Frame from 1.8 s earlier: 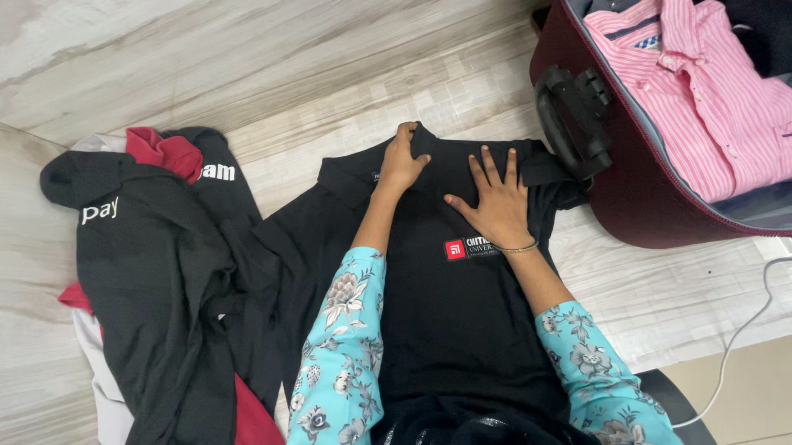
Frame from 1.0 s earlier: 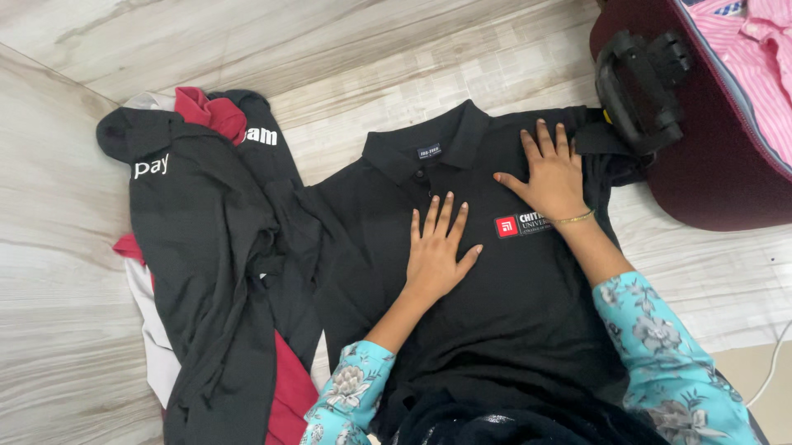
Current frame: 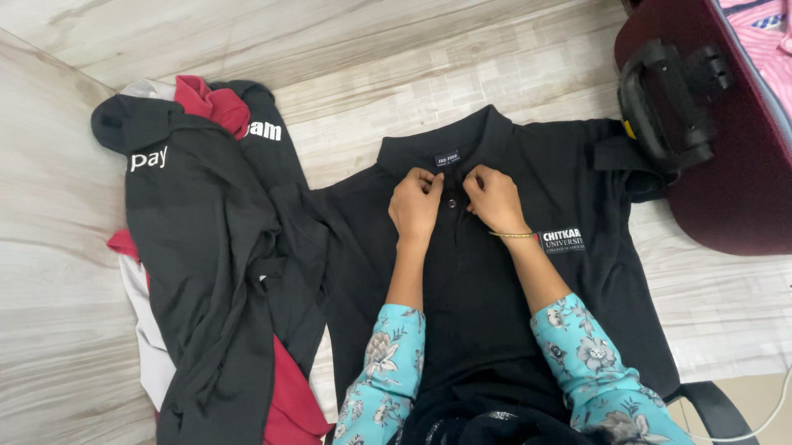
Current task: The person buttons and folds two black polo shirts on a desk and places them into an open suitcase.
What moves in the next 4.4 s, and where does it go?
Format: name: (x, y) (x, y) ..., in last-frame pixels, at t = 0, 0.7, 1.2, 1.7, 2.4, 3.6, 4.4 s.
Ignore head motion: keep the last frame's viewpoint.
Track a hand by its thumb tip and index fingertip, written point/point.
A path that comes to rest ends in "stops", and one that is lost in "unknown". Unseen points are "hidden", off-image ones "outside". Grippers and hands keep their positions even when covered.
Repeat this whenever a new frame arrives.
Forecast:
black polo shirt with university logo and DNA print: (476, 284) (467, 269) stops
left hand: (442, 175)/(434, 181) (437, 173)/(434, 175) (438, 176)/(440, 170) (441, 176)/(435, 174) (441, 176)/(437, 174) (449, 184)/(457, 159) (446, 178)/(446, 171)
right hand: (468, 177)/(466, 185) (462, 177)/(466, 174) (459, 170)/(463, 166) (453, 178)/(453, 173) (449, 186)/(453, 173) (453, 183)/(456, 170) (456, 177)/(459, 173)

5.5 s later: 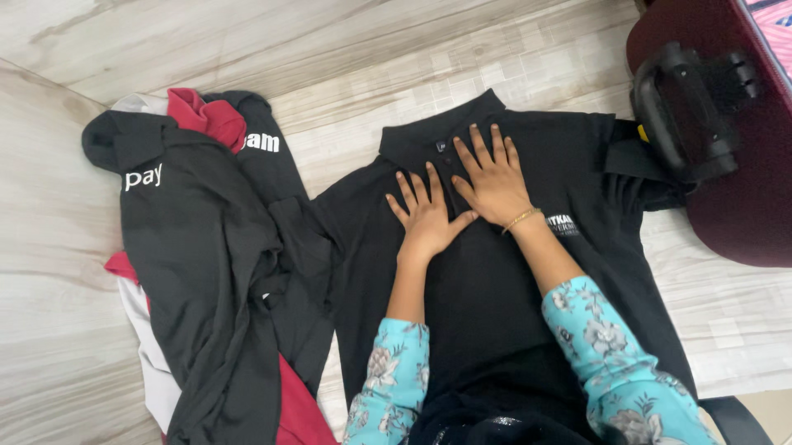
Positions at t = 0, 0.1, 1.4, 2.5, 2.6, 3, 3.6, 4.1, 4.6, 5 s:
black polo shirt with university logo and DNA print: (480, 278) (479, 277) (480, 255) (477, 263) (477, 261) (476, 262) (476, 261) (475, 260) (477, 266) (478, 270)
left hand: (480, 214)/(428, 167) (478, 210)/(429, 155) (458, 170)/(449, 165) (444, 162)/(446, 160) (451, 164)/(447, 160) (447, 163)/(441, 159) (450, 166)/(440, 158) (426, 155)/(424, 149) (437, 167)/(440, 158) (434, 152)/(439, 138)
right hand: (454, 182)/(458, 140) (458, 164)/(459, 129) (473, 160)/(472, 157) (464, 163)/(457, 156) (459, 169)/(456, 157) (455, 168)/(456, 157) (465, 163)/(456, 154) (445, 185)/(472, 185) (461, 169)/(466, 167) (448, 182)/(460, 152)

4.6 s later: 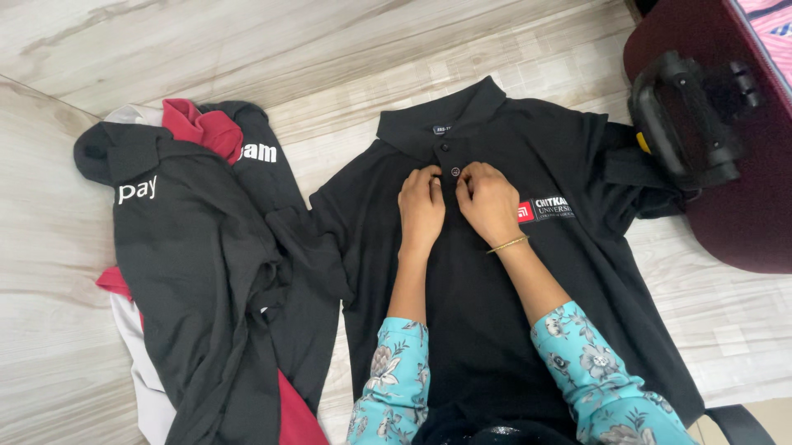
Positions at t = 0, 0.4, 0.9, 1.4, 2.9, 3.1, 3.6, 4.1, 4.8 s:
black polo shirt with university logo and DNA print: (476, 278) (477, 282) (472, 272) (473, 277) (477, 260) stops
left hand: (436, 179)/(439, 171) (432, 164)/(438, 150) (429, 164)/(433, 154) (434, 176)/(440, 162) (446, 174)/(445, 170) (445, 173)/(445, 169) (448, 172)/(446, 170) (445, 168)/(429, 158) (449, 170)/(432, 149)
right hand: (459, 181)/(465, 179) (446, 194)/(459, 164) (455, 180)/(458, 173) (456, 179)/(462, 174) (459, 178)/(460, 168) (461, 174)/(458, 165) (453, 182)/(452, 164) (452, 178)/(453, 166) (461, 166)/(461, 163)

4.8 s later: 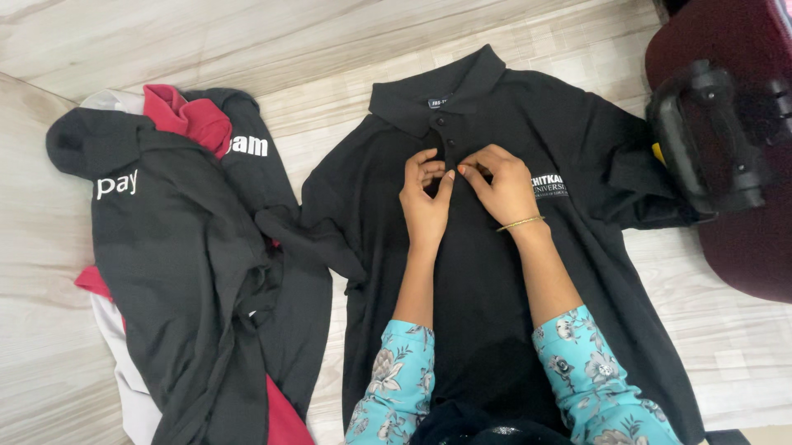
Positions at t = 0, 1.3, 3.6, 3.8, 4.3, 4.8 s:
black polo shirt with university logo and DNA print: (478, 266) (513, 396) (628, 189) (491, 251) (436, 262) (434, 250)
left hand: (451, 172)/(433, 149) (429, 276)/(430, 254) (411, 58)/(446, 30) (136, 23)/outside (418, 220)/(391, 183) (422, 236)/(404, 206)
right hand: (465, 168)/(465, 164) (596, 216)/(586, 191) unknown

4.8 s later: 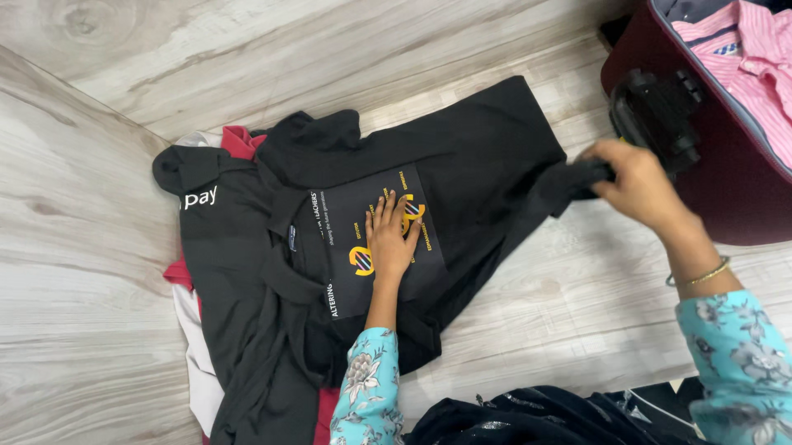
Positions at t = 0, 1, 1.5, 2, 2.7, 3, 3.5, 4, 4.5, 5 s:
black polo shirt with university logo and DNA print: (427, 222) (468, 246) (459, 251) (464, 251) (460, 252) (465, 254) (482, 269) (492, 225) (480, 232) (474, 236)
left hand: (419, 219)/(403, 198) (411, 256)/(392, 230) (409, 258)/(390, 234) (409, 259)/(389, 235) (409, 260)/(392, 238) (406, 248)/(384, 217) (393, 202)/(383, 187) (395, 136)/(376, 96) (433, 213)/(406, 177) (421, 213)/(399, 182)
right hand: (591, 191)/(581, 170) (545, 256)/(555, 219) (579, 201)/(592, 182) (615, 196)/(611, 184) (543, 125)/(530, 99) (527, 146)/(530, 132) (600, 225)/(572, 192) (573, 58)/(577, 25) (519, 187)/(531, 150) (524, 190)/(536, 153)

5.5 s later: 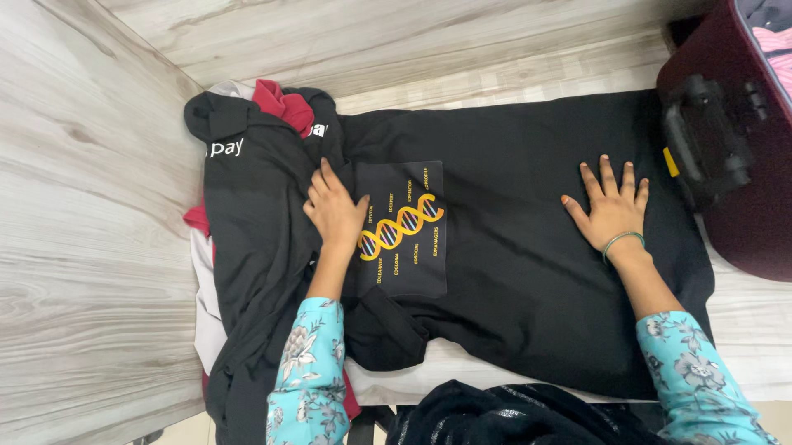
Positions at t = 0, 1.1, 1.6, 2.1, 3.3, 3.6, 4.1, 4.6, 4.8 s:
black polo shirt with university logo and DNA print: (489, 241) (475, 232) (485, 236) (482, 230) (468, 215) (467, 214) (470, 202) (466, 219) (473, 225)
left hand: (364, 197)/(331, 165) (225, 196)/(215, 170) (363, 124)/(366, 121) (330, 95)/(307, 71) (493, 331)/(503, 291) (473, 338)/(488, 305) (411, 299)/(432, 271) (405, 328)/(418, 315) (414, 328)/(422, 315)
right hand: (563, 200)/(585, 165) (566, 196)/(586, 162) (569, 194)/(591, 161) (570, 193)/(589, 162) (547, 258)/(547, 232) (557, 303)/(580, 248) (619, 305)/(597, 280) (716, 341)/(693, 322) (702, 338)/(690, 316)

